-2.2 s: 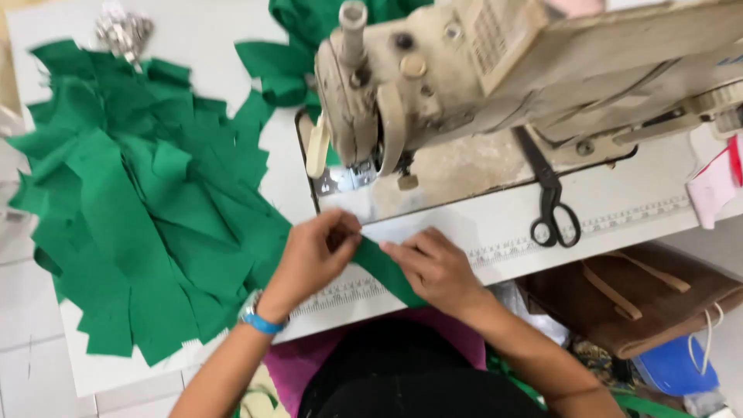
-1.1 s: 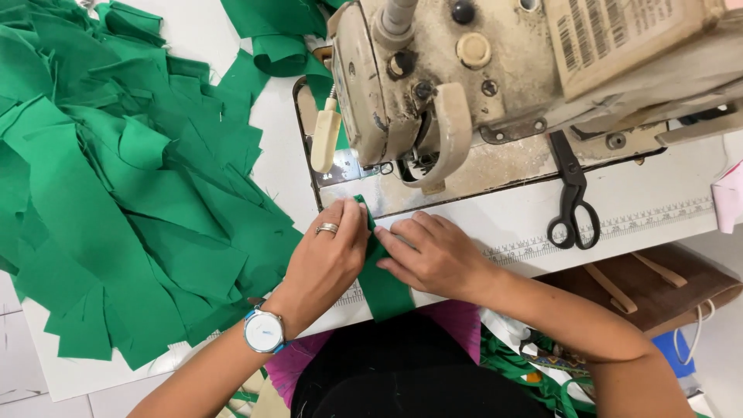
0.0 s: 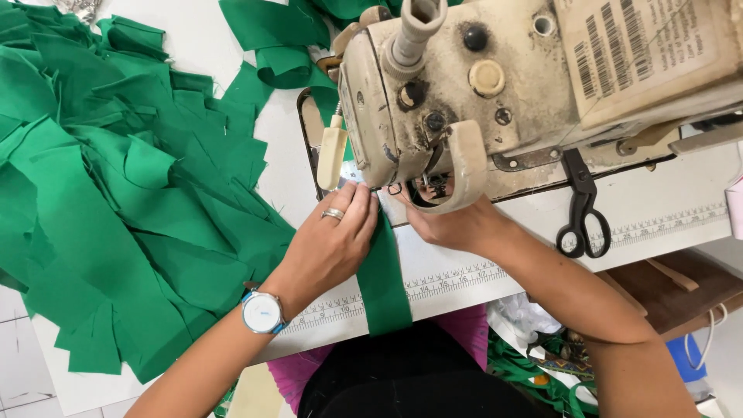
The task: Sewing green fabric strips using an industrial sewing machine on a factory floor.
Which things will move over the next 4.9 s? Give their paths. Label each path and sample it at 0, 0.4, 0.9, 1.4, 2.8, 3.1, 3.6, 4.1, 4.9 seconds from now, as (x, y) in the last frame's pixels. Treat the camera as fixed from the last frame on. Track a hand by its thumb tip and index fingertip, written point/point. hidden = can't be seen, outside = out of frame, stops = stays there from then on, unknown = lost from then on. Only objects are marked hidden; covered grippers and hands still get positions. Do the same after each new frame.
green fabric strip: (381, 267) (382, 265) (380, 265) (381, 271) (381, 259) (383, 268) (371, 233) (372, 227) (361, 200)
left hand: (372, 224)/(379, 195) (368, 207)/(374, 181) (369, 209)/(376, 178) (385, 202)/(388, 195) (388, 210)/(390, 200) (393, 219)/(393, 209) (392, 235)/(389, 227) (388, 207)/(389, 197) (392, 233)/(391, 222)
right hand: (408, 194)/(392, 185) (413, 189)/(405, 171) (409, 178)/(413, 189) (425, 189)/(440, 202) (419, 188)/(413, 188) (411, 196)/(398, 184) (411, 206)/(374, 202) (409, 191)/(397, 184) (411, 207)/(376, 202)

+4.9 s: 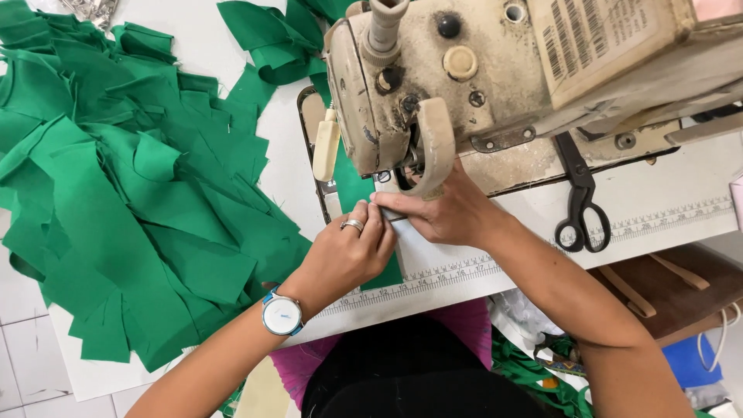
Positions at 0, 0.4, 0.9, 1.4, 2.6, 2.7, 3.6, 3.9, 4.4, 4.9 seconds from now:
green fabric strip: (358, 195) (352, 184) (350, 161) (346, 162) (345, 152) (345, 151) (346, 158) (345, 153) (320, 113) (322, 126)
left hand: (388, 227)/(386, 217) (381, 212)/(379, 203) (377, 186)/(383, 181) (384, 203)/(393, 198) (371, 184)/(384, 180) (371, 188)/(385, 182) (372, 216)/(377, 206) (372, 215)/(374, 198) (363, 201)/(370, 172) (318, 155)/(325, 141)
right hand: (408, 202)/(373, 198) (408, 194)/(367, 187) (408, 177)/(399, 178) (404, 185)/(395, 193) (405, 185)/(415, 198) (402, 183)/(420, 201) (411, 182)/(412, 185) (410, 184)/(406, 182) (414, 179)/(399, 170) (425, 178)/(397, 160)

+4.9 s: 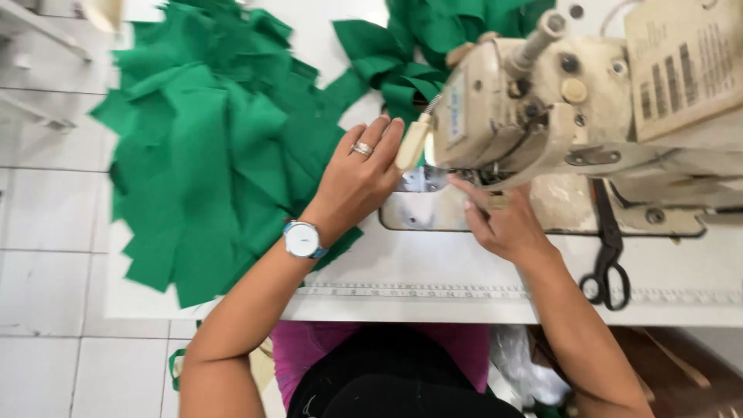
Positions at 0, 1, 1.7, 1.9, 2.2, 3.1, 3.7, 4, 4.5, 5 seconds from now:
green fabric strip: hidden (235, 164) (458, 349) (456, 321) (446, 304) (426, 274) (425, 273) (431, 294) (425, 277) (430, 267)
left hand: (395, 154)/(402, 145) (238, 159)/(223, 160) (424, 326)/(447, 350) (409, 301)/(436, 313) (408, 275)/(420, 262) (394, 227)/(401, 230) (403, 254)/(404, 233) (407, 253)/(416, 227) (411, 240)/(423, 215) (415, 216)/(414, 187)
right hand: (474, 202)/(453, 180) (467, 204)/(456, 191) (455, 322)/(440, 324) (454, 299)/(441, 291) (456, 288)/(445, 274) (446, 266)/(434, 253) (435, 271)/(431, 259) (422, 278)/(429, 260) (425, 260)/(436, 254) (430, 227)/(429, 212)

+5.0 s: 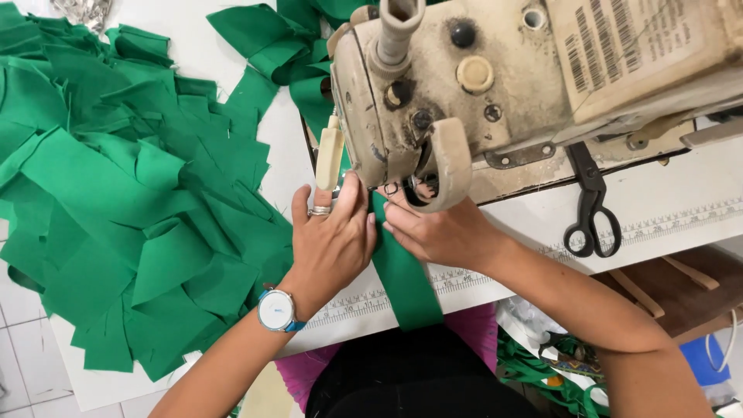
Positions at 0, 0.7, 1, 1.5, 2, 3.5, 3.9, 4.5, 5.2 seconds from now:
green fabric strip: (398, 265) (399, 263) (389, 261) (378, 235) (372, 222) (368, 209) (364, 199) (351, 164) (354, 173)
left hand: (370, 213)/(362, 180) (374, 214)/(360, 174) (375, 201)/(375, 186) (395, 235)/(394, 230) (397, 250)/(396, 241) (401, 243)/(402, 236) (396, 247)/(399, 237) (384, 197)/(391, 186) (390, 217)/(394, 211)
right hand: (387, 224)/(383, 206) (384, 217)/(377, 202) (388, 216)/(376, 198) (408, 213)/(378, 203) (409, 213)/(378, 213) (411, 210)/(377, 204) (414, 210)/(376, 206) (412, 197)/(376, 182) (416, 196)/(383, 186)

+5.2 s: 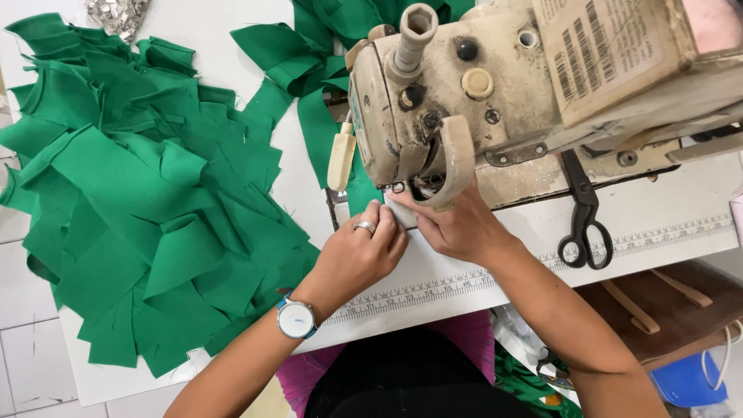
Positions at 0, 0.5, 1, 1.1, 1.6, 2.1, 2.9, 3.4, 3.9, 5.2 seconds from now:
green fabric strip: (361, 183) (361, 186) (354, 173) (354, 170) (338, 150) (323, 132) stops
green fabric strip: (182, 255) (182, 255) (182, 255) (182, 255) (182, 255) (182, 255) (402, 285) (407, 316) (409, 316) (406, 287)
left hand: (394, 227)/(398, 221) (393, 247)/(397, 240) (392, 243)/(394, 224) (399, 247)/(395, 217) (395, 233)/(393, 199) (312, 186)/(309, 195) (385, 329)/(368, 340) (390, 295)/(377, 250) (382, 282)/(379, 273) (362, 255)/(372, 242)
right hand: (419, 207)/(389, 196) (419, 225)/(387, 223) (417, 215)/(379, 206) (416, 212)/(378, 204) (402, 196)/(383, 189) (414, 216)/(392, 191) (398, 286)/(399, 264) (398, 319)/(391, 246) (424, 297)/(410, 296) (441, 279)/(428, 271)

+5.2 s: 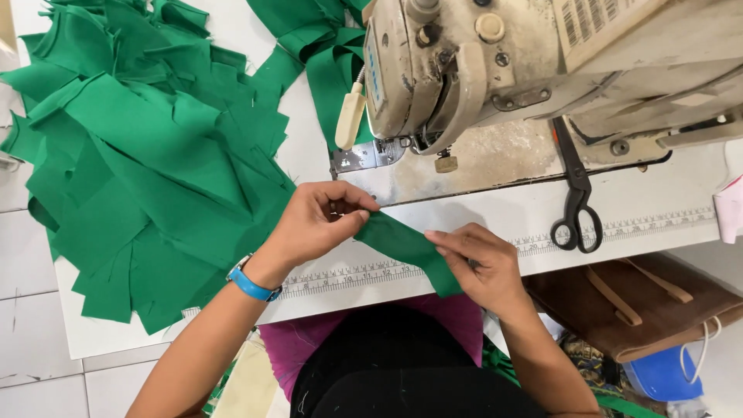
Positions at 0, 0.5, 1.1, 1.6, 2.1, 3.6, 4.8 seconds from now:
green fabric strip: (406, 247) (397, 236) (397, 243) (381, 234) (382, 234) (384, 232) (385, 222)
left hand: (364, 216)/(374, 205) (365, 185)/(374, 179) (375, 188)/(378, 177) (384, 194)/(388, 171) (383, 193)/(387, 168) (397, 209)/(397, 202) (399, 189)/(401, 179)
right hand: (439, 244)/(428, 233) (423, 236)/(411, 225) (401, 245)/(402, 230) (403, 160)/(397, 158) (408, 168)/(416, 155) (417, 169)/(409, 168) (416, 166)/(400, 156)

